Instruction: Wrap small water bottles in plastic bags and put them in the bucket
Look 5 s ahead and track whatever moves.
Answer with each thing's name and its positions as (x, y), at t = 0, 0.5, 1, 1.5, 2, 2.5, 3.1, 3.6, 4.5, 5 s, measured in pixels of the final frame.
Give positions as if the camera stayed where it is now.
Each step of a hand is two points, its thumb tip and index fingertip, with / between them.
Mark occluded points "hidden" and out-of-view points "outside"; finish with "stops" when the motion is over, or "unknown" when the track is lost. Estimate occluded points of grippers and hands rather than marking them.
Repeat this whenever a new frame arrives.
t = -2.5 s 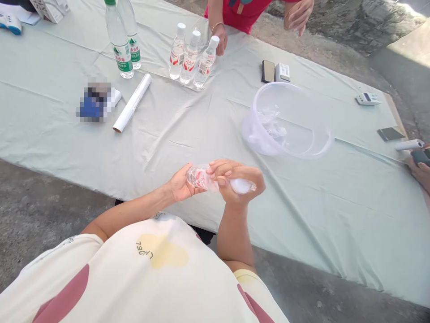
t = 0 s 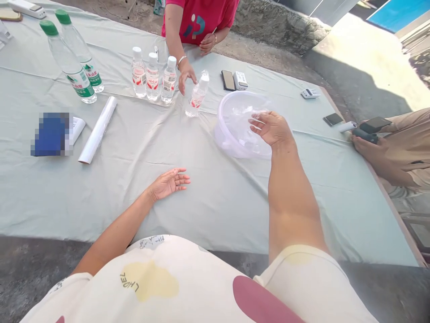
clear plastic bag: (249, 124) (226, 168) (190, 194) (182, 189) (171, 199) (170, 210) (175, 191) (174, 187) (172, 193) (173, 185)
left hand: (179, 171)/(185, 170) (180, 168)/(190, 173) (171, 184)/(165, 181) (171, 200)/(166, 197) (136, 182)/(132, 182) (140, 187)/(140, 187) (145, 199)/(152, 194) (149, 203)/(148, 182) (148, 205)/(156, 179) (151, 210)/(155, 173)
right hand: (252, 119)/(256, 122) (207, 188)/(210, 191) (189, 219)/(189, 219) (176, 194)/(177, 190) (190, 190)/(194, 188) (197, 197)/(186, 193) (183, 160)/(189, 165) (188, 151)/(188, 149) (159, 150)/(158, 152) (164, 116)/(167, 116)

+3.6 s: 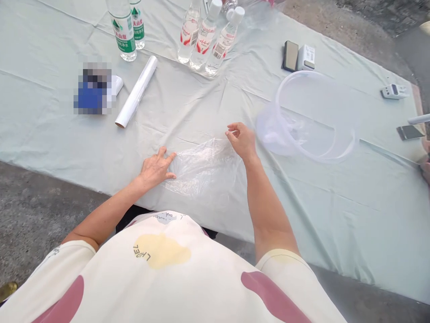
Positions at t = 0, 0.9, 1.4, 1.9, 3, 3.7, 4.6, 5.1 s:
small red-label water bottle: (224, 42) (224, 42) (224, 42) (230, 47) (187, 160) (183, 158) (192, 158) (192, 159)
clear plastic bag: (202, 168) (199, 173) (201, 165) (200, 171) (209, 172) (207, 175) (205, 177) (203, 171)
left hand: (174, 178)/(176, 157) (173, 179)/(186, 155) (174, 184)/(183, 150) (176, 181)/(182, 147) (170, 171)/(169, 162) (166, 167)/(168, 173) (188, 176)/(182, 171) (187, 177)/(184, 172)
right hand: (226, 133)/(226, 130) (193, 125)/(192, 128) (207, 87)/(209, 87) (219, 52)/(224, 46) (189, 154)/(186, 156) (185, 150)/(187, 155) (199, 130)/(192, 124) (200, 123)/(194, 126)

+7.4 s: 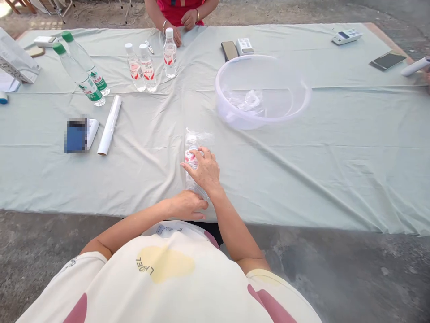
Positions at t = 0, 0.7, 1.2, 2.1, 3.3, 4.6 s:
small red-label water bottle: (193, 166) (209, 164) (201, 166) (186, 111) (188, 74) (188, 74)
clear plastic bag: (198, 157) (209, 166) (201, 166) (185, 112) (189, 73) hidden
left hand: (204, 215)/(202, 213) (209, 174)/(203, 168) (188, 177)/(188, 173) (166, 130)/(185, 134) (203, 169)/(206, 173) (160, 154)/(158, 155)
right hand: (182, 163)/(190, 153) (212, 164)/(214, 161) (229, 150)/(220, 149) (220, 63)/(206, 87) unknown

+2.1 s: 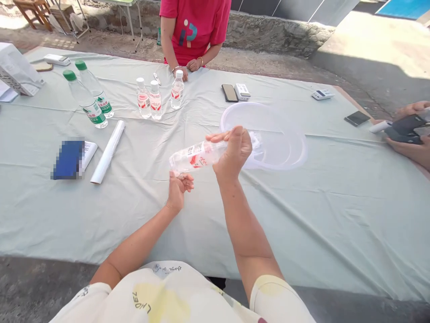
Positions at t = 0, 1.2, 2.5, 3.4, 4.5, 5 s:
small red-label water bottle: (198, 157) (178, 85) stops
small red-label water bottle: (155, 100) (155, 100) (155, 100) (155, 100) (164, 113) (171, 231)
clear plastic bag: (196, 158) (198, 113) hidden hidden hidden hidden
left hand: (172, 170)/(190, 173) (206, 211)/(209, 215) (161, 191)/(159, 191) (163, 221)/(162, 192) (166, 222)/(157, 187) (163, 225)/(158, 185)

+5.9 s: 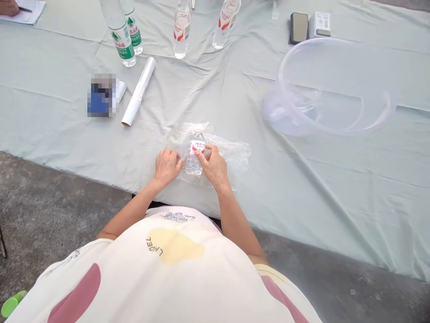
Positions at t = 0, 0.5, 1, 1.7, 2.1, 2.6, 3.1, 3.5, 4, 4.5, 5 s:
small red-label water bottle: (196, 152) (197, 150) (196, 148) (202, 149) (210, 147) (219, 152) (224, 155) (226, 154) (234, 156) stops
clear plastic bag: (216, 156) (220, 152) (224, 147) (220, 152) (226, 154) (232, 158) (232, 160) (228, 160) (234, 158) (234, 151) (238, 150)
left hand: (180, 160)/(179, 160) (198, 163)/(200, 165) (204, 166)/(209, 163) (210, 168)/(209, 176) (208, 173)/(207, 180) (224, 179)/(223, 184) (232, 212)/(242, 207) (214, 201)/(213, 202) (219, 176)/(222, 155) (211, 172)/(223, 154) (210, 170)/(228, 159)
right hand: (196, 150)/(201, 150) (203, 150)/(199, 151) (190, 145)/(185, 134) (216, 141)/(215, 137) (228, 113)/(223, 113) (228, 124)/(225, 124) (234, 135)/(233, 129) (238, 136)/(251, 120) (244, 154)/(242, 148) (249, 147)/(251, 143) (266, 128)/(266, 117)

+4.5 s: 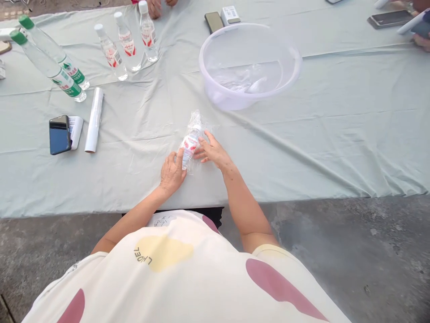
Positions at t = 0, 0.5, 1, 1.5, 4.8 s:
small red-label water bottle: (190, 145) (193, 146) (201, 152) (205, 162) hidden
clear plastic bag: (191, 144) (194, 142) (201, 152) (205, 162) hidden
left hand: (181, 169)/(183, 150) (179, 168)/(189, 153) (193, 178)/(207, 166) (201, 201)/(210, 188) (177, 151)/(181, 146)
right hand: (198, 137)/(205, 132) (208, 116)/(207, 107) (206, 128)/(202, 130) (213, 135)/(217, 137) (246, 75)/(244, 70)

